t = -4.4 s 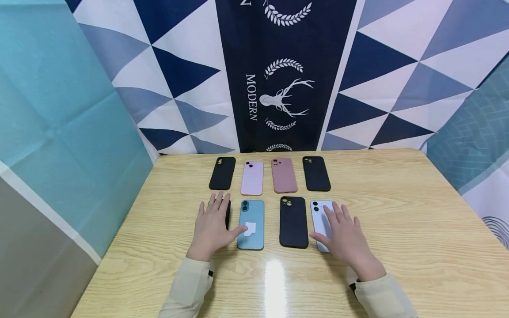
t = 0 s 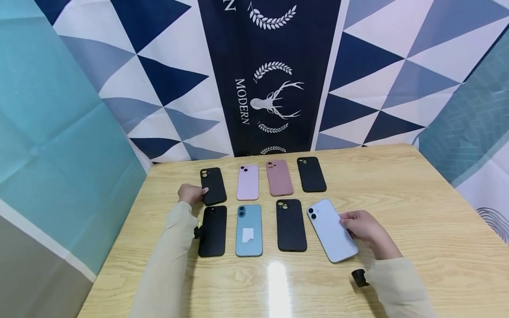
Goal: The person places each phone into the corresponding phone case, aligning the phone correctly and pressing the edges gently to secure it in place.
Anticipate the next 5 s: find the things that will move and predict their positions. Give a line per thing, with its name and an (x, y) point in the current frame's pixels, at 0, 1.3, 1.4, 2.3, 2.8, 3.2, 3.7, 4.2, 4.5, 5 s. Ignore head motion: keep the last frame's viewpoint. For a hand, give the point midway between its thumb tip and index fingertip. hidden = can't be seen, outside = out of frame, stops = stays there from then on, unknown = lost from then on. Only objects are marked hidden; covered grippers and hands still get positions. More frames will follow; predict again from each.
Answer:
black phone case with oval camera cutout: (213, 186) (211, 203) (212, 205) (227, 215) (241, 213) (254, 213) (267, 215) (274, 218) (278, 218) (282, 218)
white phone: (332, 231) (331, 217) (331, 216) (316, 214) (310, 215) (308, 216) (300, 217) stops
left hand: (213, 189) (210, 206) (210, 208) (224, 219) (238, 217) (251, 216) (263, 218) (270, 221) (274, 222) (278, 222)
right hand: (348, 220) (351, 210) (351, 210) (336, 209) (331, 209) (328, 210) (320, 211) (312, 212) (309, 213) (304, 214)

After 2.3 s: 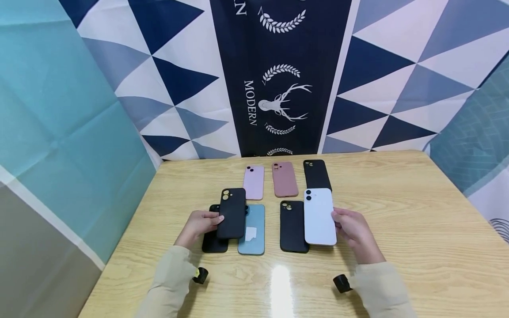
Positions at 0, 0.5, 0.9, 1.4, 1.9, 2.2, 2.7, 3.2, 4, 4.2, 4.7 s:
black phone case with oval camera cutout: (231, 213) (245, 212) (258, 212) (271, 215) (277, 218) (281, 218) (285, 218) (285, 220) (292, 215) (292, 215) (289, 211)
white phone: (320, 216) (314, 217) (312, 218) (303, 218) (298, 219) (300, 220) (301, 220) hidden hidden hidden hidden
left hand: (229, 217) (242, 216) (255, 215) (267, 218) (273, 221) (277, 222) (281, 223) (282, 224) (290, 234) (289, 233) (287, 228)
right hand: (340, 212) (335, 212) (332, 213) (323, 213) (315, 214) (312, 215) (308, 216) (305, 213) (310, 212) (311, 211) (304, 214)

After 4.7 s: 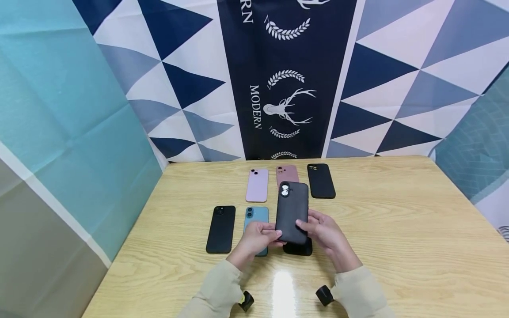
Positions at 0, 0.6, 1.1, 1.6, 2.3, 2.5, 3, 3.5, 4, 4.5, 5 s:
black phone case with oval camera cutout: (292, 213) (287, 209) (282, 212) (280, 212) (289, 225) (288, 228) (289, 230) (294, 237) (294, 239) (292, 241) (295, 243)
left hand: (291, 230) (288, 230) (279, 214) (279, 215) (286, 222) (285, 216) (286, 216) (292, 222) (290, 213) stops
right hand: (307, 216) (304, 225) (300, 229) (300, 220) (304, 219) (303, 221) (306, 216) (310, 212) stops

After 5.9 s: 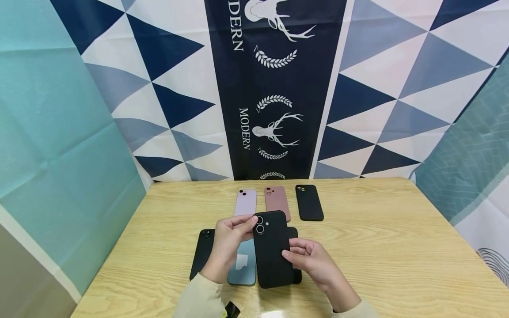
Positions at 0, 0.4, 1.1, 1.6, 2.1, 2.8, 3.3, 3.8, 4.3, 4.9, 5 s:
black phone case with oval camera cutout: (273, 249) (275, 249) (277, 233) (273, 232) (301, 237) (332, 250) (327, 250) (322, 253) stops
left hand: (265, 218) (271, 229) (276, 241) (273, 237) (252, 239) (216, 251) (219, 253) stops
right hand: (293, 247) (295, 248) (296, 234) (291, 242) (319, 247) (349, 259) (346, 260) (343, 265) (345, 251) (321, 210) (318, 208)

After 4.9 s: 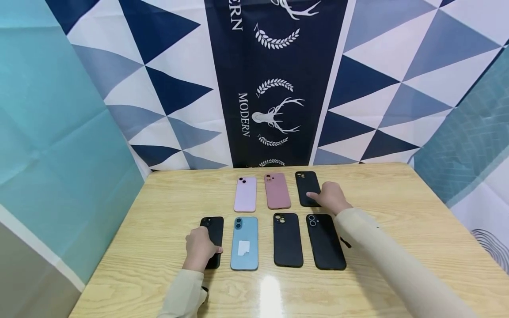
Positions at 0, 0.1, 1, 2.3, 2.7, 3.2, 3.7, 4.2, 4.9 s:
black phone: (211, 240) (211, 241) (210, 238) (208, 233) (213, 226) (223, 228) (230, 229) (243, 230) (253, 228)
black phone case with square camera cutout: (309, 189) (309, 189) (306, 187) (313, 188) (310, 186) (302, 190) (295, 197) (294, 204) (281, 214)
left hand: (222, 243) (222, 242) (221, 238) (207, 227) (211, 221) (221, 222) (228, 224) (241, 225) (250, 224)
right hand: (323, 198) (320, 196) (317, 191) (329, 192) (328, 190) (320, 193) (314, 200) (314, 208) (300, 217)

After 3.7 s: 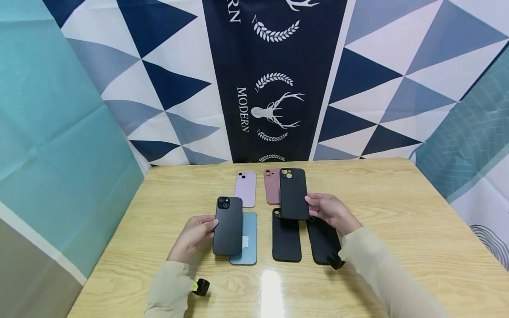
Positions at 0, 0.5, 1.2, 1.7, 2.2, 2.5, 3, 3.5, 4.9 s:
black phone: (228, 226) (241, 227) (251, 224) (252, 223) (251, 223) (252, 223) hidden hidden hidden
black phone case with square camera cutout: (294, 193) (292, 201) (279, 211) (271, 218) (269, 219) (268, 219) (268, 217) (264, 215) (275, 201)
left hand: (226, 220) (239, 221) (249, 220) (254, 218) (259, 217) (262, 216) (267, 214) (264, 213) (276, 221)
right hand: (313, 197) (313, 205) (299, 214) (292, 220) (288, 221) (287, 220) (287, 219) (286, 231) (295, 221)

